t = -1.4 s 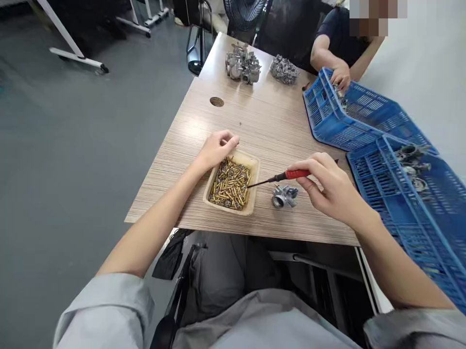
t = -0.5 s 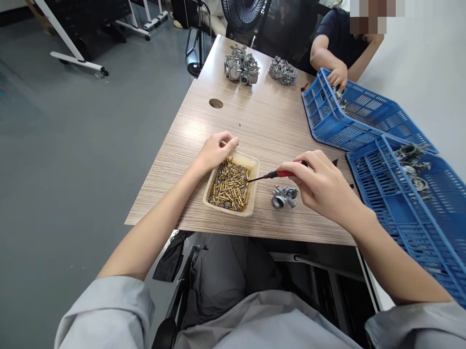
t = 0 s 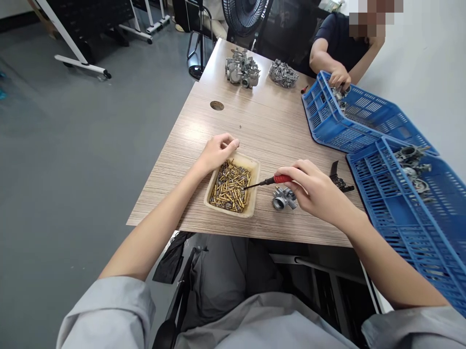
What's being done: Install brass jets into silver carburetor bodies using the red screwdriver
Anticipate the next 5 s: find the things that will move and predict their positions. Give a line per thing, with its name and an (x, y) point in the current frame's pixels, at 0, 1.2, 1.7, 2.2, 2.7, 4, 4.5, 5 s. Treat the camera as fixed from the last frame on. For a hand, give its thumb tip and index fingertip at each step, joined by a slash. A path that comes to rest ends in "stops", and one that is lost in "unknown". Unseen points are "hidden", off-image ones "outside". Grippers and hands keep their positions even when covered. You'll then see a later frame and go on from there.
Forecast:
red-handled screwdriver: (273, 180) (260, 193) (275, 182) (269, 190) (276, 188) (277, 186) (271, 183) (290, 195)
left hand: (240, 142)/(236, 150) (240, 141)/(236, 149) (240, 141)/(237, 149) (240, 142)/(236, 150) (240, 142)/(236, 150) (239, 142)/(236, 149) (235, 143)/(233, 147) (225, 187)/(226, 191)
right hand: (287, 183)/(273, 177) (279, 206)/(262, 189) (297, 183)/(271, 182) (286, 198)/(270, 187) (297, 195)/(278, 184) (298, 194)/(281, 183) (285, 192)/(275, 184) (304, 204)/(298, 194)

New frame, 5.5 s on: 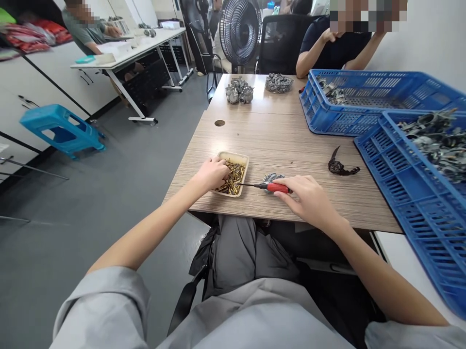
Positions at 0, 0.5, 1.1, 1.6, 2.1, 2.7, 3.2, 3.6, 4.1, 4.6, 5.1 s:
red-handled screwdriver: (266, 186) (270, 187) (271, 188) (272, 189) (258, 176) (248, 174) (249, 170) (250, 161) (243, 153) (252, 150) (255, 149)
left hand: (221, 178)/(222, 181) (220, 175)/(222, 181) (224, 176)/(225, 179) (221, 179)/(223, 182) (246, 174)/(238, 177) (248, 174)/(240, 177) (223, 172)/(226, 171) (217, 149)/(220, 150) (219, 142)/(220, 146) (222, 144)/(222, 148) (222, 171)/(225, 173)
right hand: (276, 192)/(273, 186) (282, 192)/(277, 187) (283, 195)/(279, 188) (284, 195)/(280, 188) (253, 179)/(249, 175) (245, 175)/(244, 177) (243, 172)/(246, 172) (253, 161)/(254, 156) (247, 153)/(248, 148) (256, 150)/(257, 144) (259, 145)/(260, 143)

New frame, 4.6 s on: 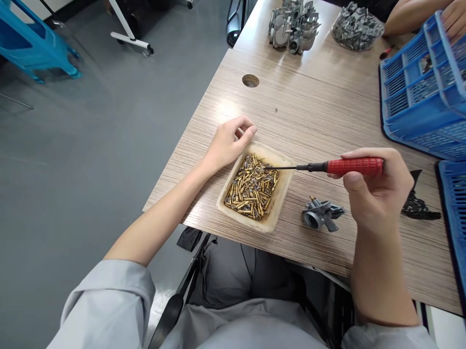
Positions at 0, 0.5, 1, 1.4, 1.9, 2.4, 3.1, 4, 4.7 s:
red-handled screwdriver: (327, 167) (333, 166) (336, 169) (329, 192) (300, 191) (298, 206) (294, 193) (290, 206) (284, 200)
left hand: (257, 128)/(254, 135) (248, 178)/(252, 181) (259, 172)/(259, 176) (271, 145)/(267, 147) (274, 143)/(264, 147) (276, 141)/(262, 146) (274, 141)/(262, 146) stops
right hand: (341, 174)/(341, 158) (352, 165)/(347, 158) (360, 164)/(348, 160) (356, 187)/(338, 176) (306, 202)/(308, 186) (302, 215)/(302, 196) (298, 208)/(301, 191) (299, 221)/(300, 200) (292, 212)/(293, 197)

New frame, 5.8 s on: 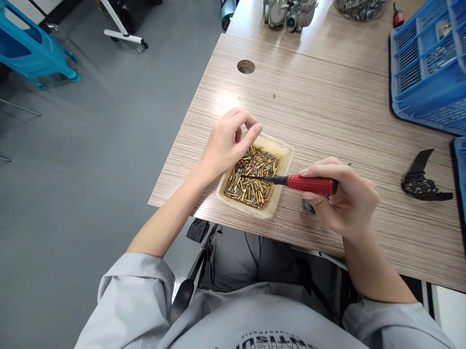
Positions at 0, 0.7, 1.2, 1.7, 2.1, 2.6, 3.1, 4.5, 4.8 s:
red-handled screwdriver: (291, 181) (284, 193) (286, 187) (318, 173) (333, 171) (327, 170) (323, 170) (364, 155) (370, 152)
left hand: (265, 126)/(256, 134) (266, 127)/(255, 135) (266, 126)/(255, 134) (266, 125)/(255, 134) (265, 126)/(254, 134) (265, 125)/(254, 134) (263, 124)/(253, 135) (270, 174)/(263, 169) (268, 158)/(263, 161)
right hand: (293, 195)/(295, 177) (294, 207)/(292, 188) (294, 199)/(293, 183) (331, 180)/(330, 164) (353, 177)/(342, 162) (343, 179)/(335, 160) (338, 179)/(331, 160) (418, 157)/(388, 145) (427, 147)/(394, 141)

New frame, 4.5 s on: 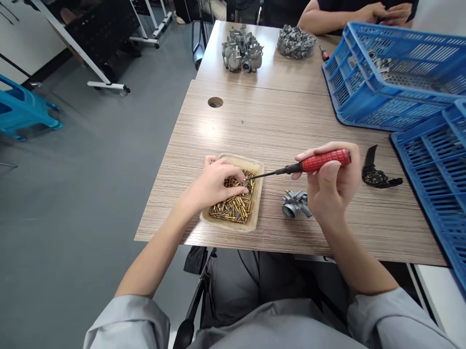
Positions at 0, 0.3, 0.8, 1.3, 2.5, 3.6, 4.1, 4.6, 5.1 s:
red-handled screwdriver: (302, 166) (306, 162) (331, 154) (358, 172) (361, 190) (358, 187) (359, 189) stops
small brass jet: hidden (243, 175) (232, 164) (302, 198) (306, 194) (308, 197) stops
left hand: (247, 190)/(240, 186) (242, 176)/(239, 179) (233, 159)/(232, 172) (297, 201)/(303, 203) (306, 194)/(302, 198) (306, 196)/(308, 198) (307, 195)/(307, 198) (311, 199)/(308, 199) (307, 199)/(309, 200)
right hand: (330, 163)/(316, 156) (334, 156)/(320, 152) (370, 137)/(350, 137) (394, 146)/(370, 158) (391, 167)/(368, 177) (383, 166)/(366, 177) (386, 165)/(368, 176) stops

